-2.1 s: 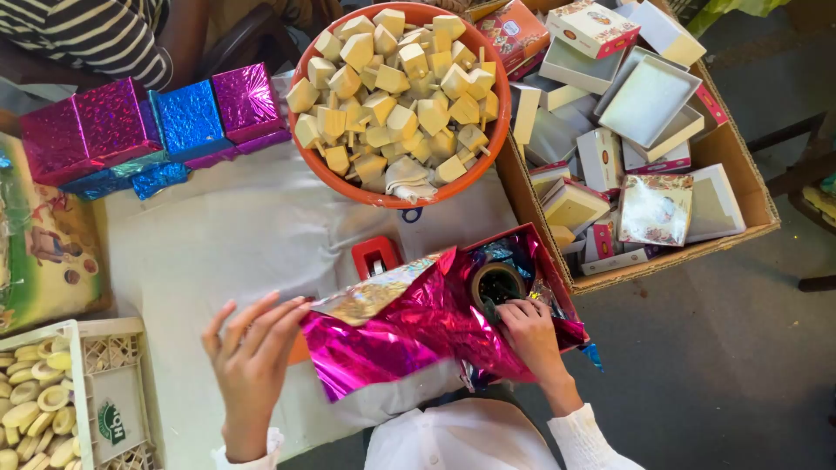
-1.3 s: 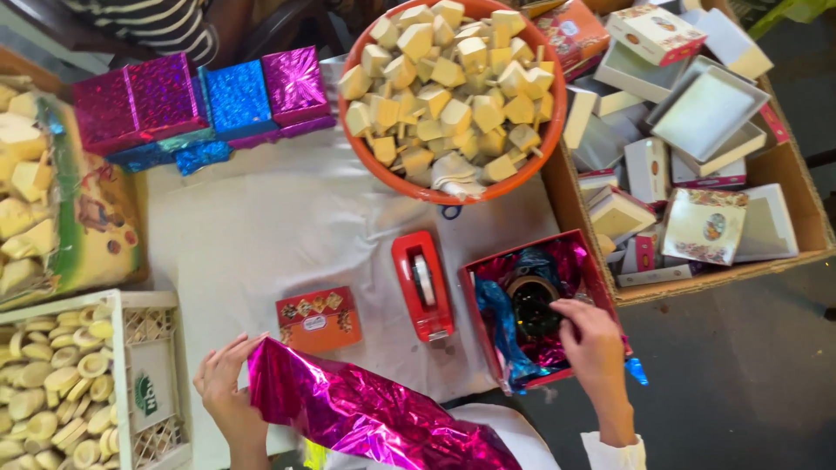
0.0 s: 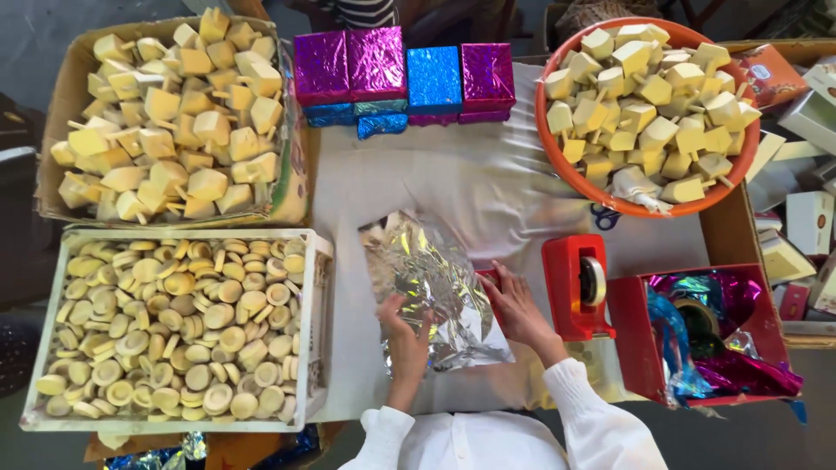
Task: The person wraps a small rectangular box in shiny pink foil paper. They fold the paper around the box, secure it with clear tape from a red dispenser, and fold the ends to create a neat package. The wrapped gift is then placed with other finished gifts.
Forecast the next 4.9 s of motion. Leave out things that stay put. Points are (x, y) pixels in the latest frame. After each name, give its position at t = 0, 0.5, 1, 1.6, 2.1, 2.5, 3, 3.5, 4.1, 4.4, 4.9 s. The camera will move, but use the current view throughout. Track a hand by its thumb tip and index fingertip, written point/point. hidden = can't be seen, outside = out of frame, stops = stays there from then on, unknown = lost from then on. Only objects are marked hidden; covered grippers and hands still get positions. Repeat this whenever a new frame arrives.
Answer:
shiny pink foil sheet with silver back: (435, 290) (419, 282) (413, 284) (439, 270) (468, 279) (467, 285) (456, 317) (453, 307) (467, 306) stops
small orange box with white underside: (490, 295) (509, 301) (537, 306) (482, 338) (439, 319) (472, 295) (466, 305) (460, 304) (469, 295) stops
left hand: (427, 312)/(390, 299) (440, 330)/(418, 298) (442, 334)/(417, 298) (477, 338)/(471, 299) (478, 336)/(479, 308) (458, 317)/(429, 280) (450, 318)/(431, 285) (423, 308)/(415, 296) (445, 290)/(432, 277) (449, 295)/(428, 281) (445, 300)/(416, 283)
right hand: (495, 305)/(480, 273) (496, 343)/(503, 278) (523, 346)/(565, 289) (496, 383)/(497, 307) (461, 359)/(453, 296) (492, 325)/(487, 287) (509, 297)/(495, 306) (491, 305)/(498, 292) (496, 296)/(495, 293) (497, 292)/(501, 282) (499, 294)/(501, 283)

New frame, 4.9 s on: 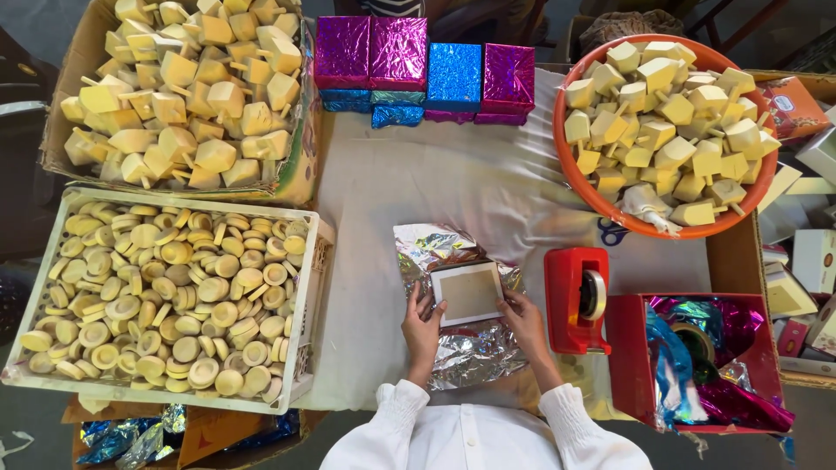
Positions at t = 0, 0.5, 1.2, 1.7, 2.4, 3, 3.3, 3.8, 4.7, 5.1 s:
left hand: (444, 302)/(417, 282) (442, 306)/(420, 288) (414, 268)/(384, 245) (420, 237)/(399, 211) (454, 248)/(461, 213) (466, 317)/(466, 269) (459, 314)/(464, 284) (459, 311)/(462, 286) (446, 363)/(455, 354) (442, 363)/(452, 353)
right hand: (499, 301)/(501, 290) (496, 300)/(501, 287) (502, 276)/(510, 260) (469, 291)/(485, 246) (515, 257)/(512, 247) (508, 293)/(505, 279) (506, 300)/(503, 286) (472, 316)/(469, 285) stops

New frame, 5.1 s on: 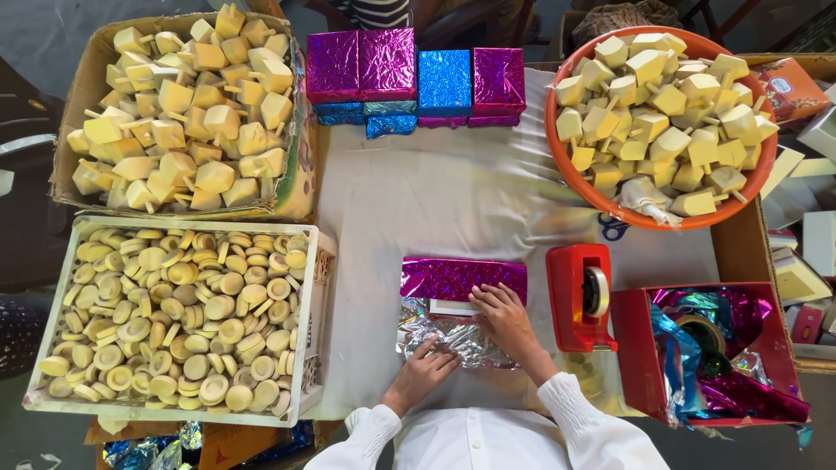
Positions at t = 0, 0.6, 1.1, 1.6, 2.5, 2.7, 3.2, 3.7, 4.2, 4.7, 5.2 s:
shiny pink foil sheet with silver back: (462, 311) (463, 296) (463, 289) stops
left hand: (450, 369)/(460, 359) (458, 344)/(469, 329) (469, 298)/(464, 270) (451, 291)/(455, 274) (446, 309)/(460, 288) (446, 309)/(458, 288) (445, 309)/(457, 286) (459, 297)/(458, 279) (469, 287)/(464, 260) (469, 286)/(463, 251) (459, 285)/(469, 266)
right hand: (476, 316)/(471, 294) (472, 311)/(471, 297) (472, 305)/(475, 294) (475, 300)/(475, 289) (499, 319)/(512, 282) (512, 306)/(525, 280) (474, 297)/(478, 265) (476, 292)/(481, 260) (476, 293)/(480, 262) (471, 298)/(473, 280) (474, 289)/(476, 274)

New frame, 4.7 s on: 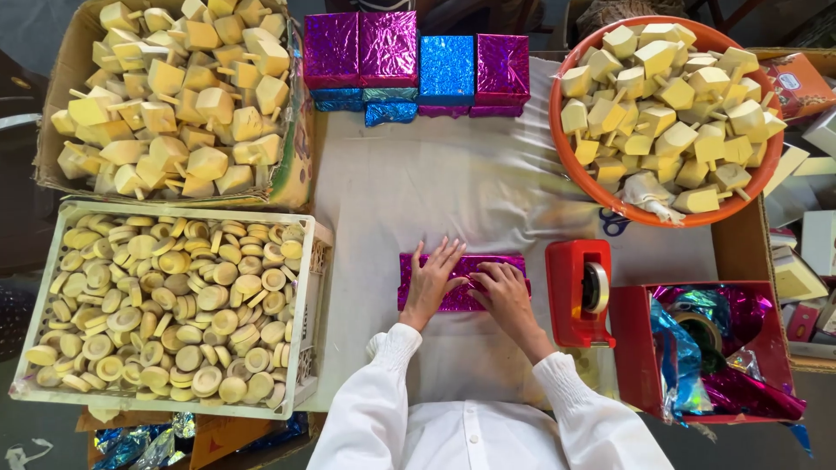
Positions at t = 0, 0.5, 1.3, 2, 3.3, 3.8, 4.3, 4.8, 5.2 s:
left hand: (468, 279)/(462, 244) (458, 278)/(468, 259) (472, 297)/(468, 257) (467, 290)/(467, 261) (470, 300)/(461, 277) (469, 299)/(461, 276) (469, 303)/(462, 276) (429, 302)/(409, 278) (467, 314)/(466, 284)
right hand: (470, 292)/(472, 274) (473, 283)/(475, 267) (475, 286)/(481, 279) (473, 284)/(472, 257) (527, 314)/(534, 296) (466, 331)/(483, 287) (463, 312)/(472, 275) stops

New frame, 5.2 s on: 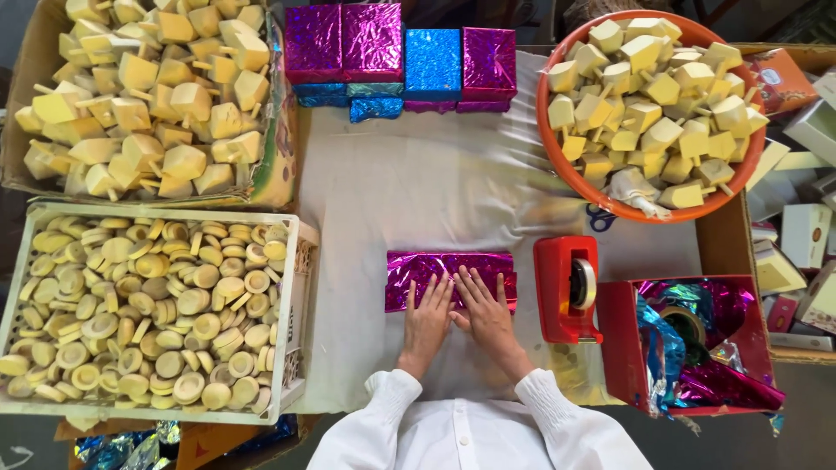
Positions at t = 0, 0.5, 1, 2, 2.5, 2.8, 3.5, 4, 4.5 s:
piece of clear tape: hidden hidden hidden (596, 309) (593, 339) (589, 349) (577, 352) (529, 380) (472, 321)
right hand: (449, 313)/(457, 274) (455, 306)/(460, 271) (598, 314)/(602, 311) (604, 323)/(602, 324) (593, 346)/(608, 340) (592, 356)/(610, 359) (573, 356)/(585, 360) (532, 386)/(530, 374) (480, 332)/(481, 320)

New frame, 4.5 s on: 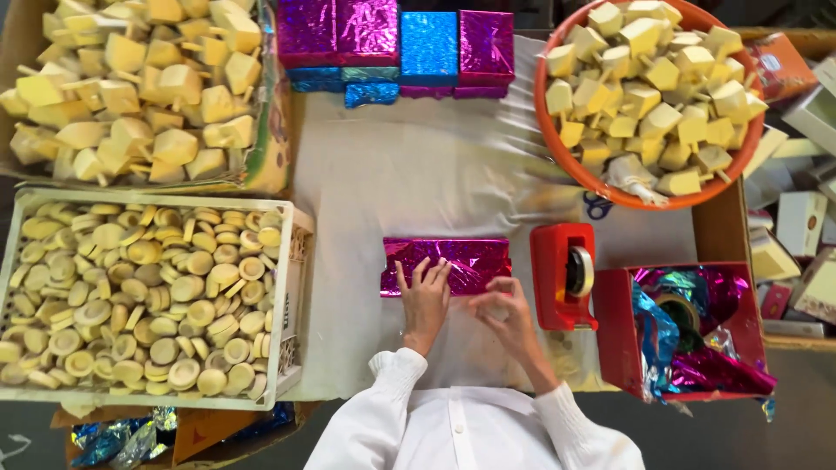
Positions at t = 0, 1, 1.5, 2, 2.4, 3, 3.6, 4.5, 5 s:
piece of clear tape: (466, 303) (450, 259) (448, 257) hidden hidden hidden hidden hidden hidden
left hand: (447, 282)/(449, 261) (444, 271)/(426, 242) (443, 272)/(429, 243) (444, 273)/(432, 245) (450, 273)/(432, 247) (450, 273)/(431, 247) (451, 272)/(433, 248) (424, 312)/(422, 312) (420, 276)/(411, 259)
right hand: (474, 313)/(475, 301) (454, 260)/(459, 254) (454, 260)/(457, 251) (468, 242)/(488, 227) (458, 286)/(454, 266) (466, 266)/(462, 251) (465, 262)/(460, 247) (476, 253)/(477, 245) (478, 293)/(489, 269)

